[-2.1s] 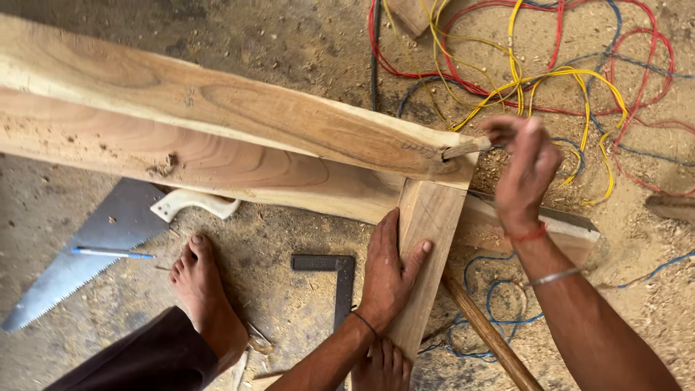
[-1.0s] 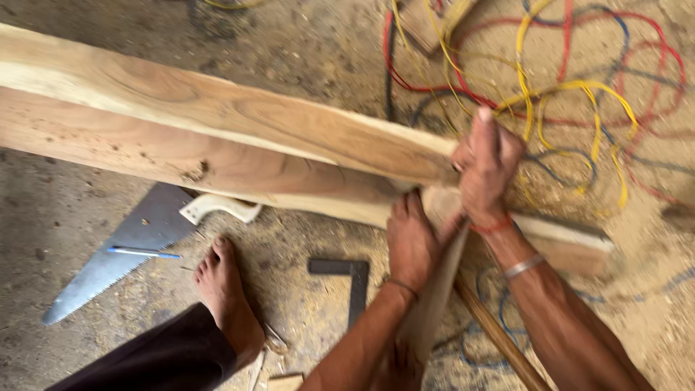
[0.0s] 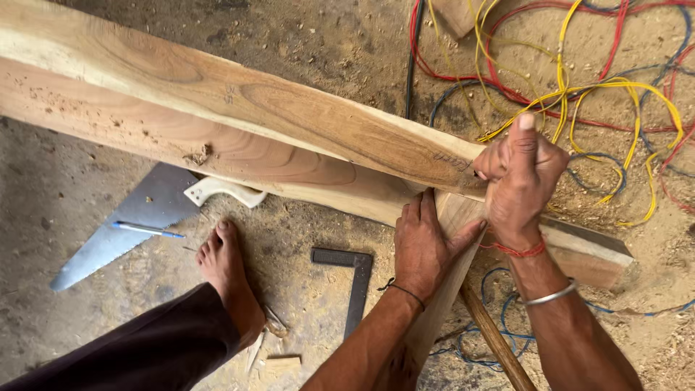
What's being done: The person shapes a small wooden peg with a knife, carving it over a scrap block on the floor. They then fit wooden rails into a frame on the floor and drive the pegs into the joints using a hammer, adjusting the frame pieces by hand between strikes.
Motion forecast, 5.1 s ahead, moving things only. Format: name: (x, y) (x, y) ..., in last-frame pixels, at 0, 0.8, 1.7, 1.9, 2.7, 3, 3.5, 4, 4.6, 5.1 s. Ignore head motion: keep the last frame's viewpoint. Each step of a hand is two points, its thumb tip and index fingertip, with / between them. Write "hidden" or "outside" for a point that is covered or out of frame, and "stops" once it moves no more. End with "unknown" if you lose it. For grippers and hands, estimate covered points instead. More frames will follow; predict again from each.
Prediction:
right hand: (532, 118)/(516, 168) (537, 118)/(519, 168) (545, 114)/(523, 168) (543, 114)/(526, 165) (548, 119)/(532, 166) (548, 120)/(529, 169) (544, 116)/(528, 166) (546, 114)/(519, 166) (548, 114)/(527, 166) (550, 109)/(518, 161)

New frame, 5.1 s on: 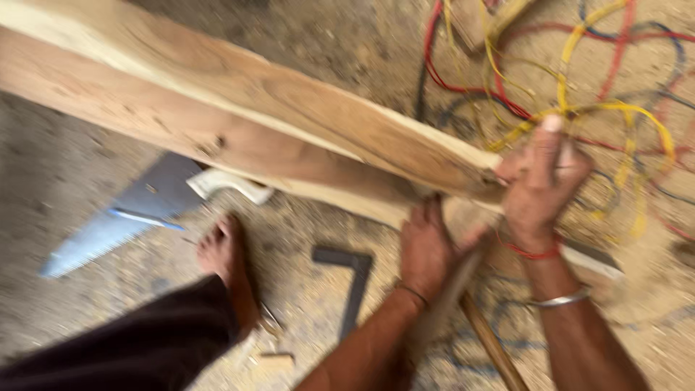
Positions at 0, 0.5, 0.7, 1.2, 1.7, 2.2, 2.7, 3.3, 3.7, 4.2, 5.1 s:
wooden peg: (508, 174) (509, 176) (527, 182) (578, 202) (546, 195) (538, 204) (545, 197) (534, 188) (507, 180) (491, 179) (491, 166)
wooden-handled adze hammer: (488, 340) (488, 340) (488, 340) (488, 340) (488, 340) (488, 340) (488, 340) (488, 340) (488, 340) (488, 340) (467, 347)
left hand: (487, 232)/(437, 192) (486, 234)/(433, 191) (483, 233)/(436, 195) (438, 217)/(420, 214) (446, 144)/(452, 130) (453, 149)/(455, 135) (450, 149)/(452, 134) (454, 138)/(449, 130) (455, 135)/(448, 132) (455, 136)/(453, 128) (491, 181)/(494, 169)
right hand: (558, 126)/(524, 174) (560, 130)/(538, 179) outside/(641, 119) outside/(660, 198) (606, 192)/(592, 192) (563, 214)/(571, 206) (560, 203)/(591, 186) (550, 183)/(567, 163) (504, 186)/(515, 156) (482, 186)/(499, 156) (446, 287)/(435, 299)

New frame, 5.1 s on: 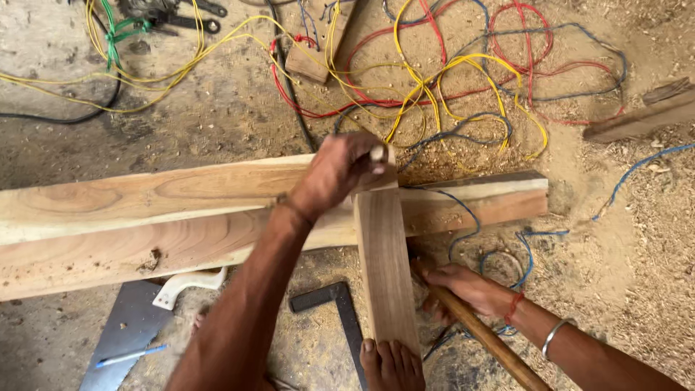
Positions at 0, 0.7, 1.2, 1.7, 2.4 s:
wooden-handled adze hammer: (465, 315) (497, 288) (459, 202) (451, 185) (451, 165)
left hand: (384, 167)/(380, 158) (393, 171)/(388, 163) (389, 164)/(388, 160) (389, 164)/(392, 149) (390, 163)/(393, 148)
right hand: (429, 273)/(428, 288) (476, 257)/(469, 267) (419, 182)/(439, 183) (428, 163)/(444, 177) (447, 152)/(455, 170)

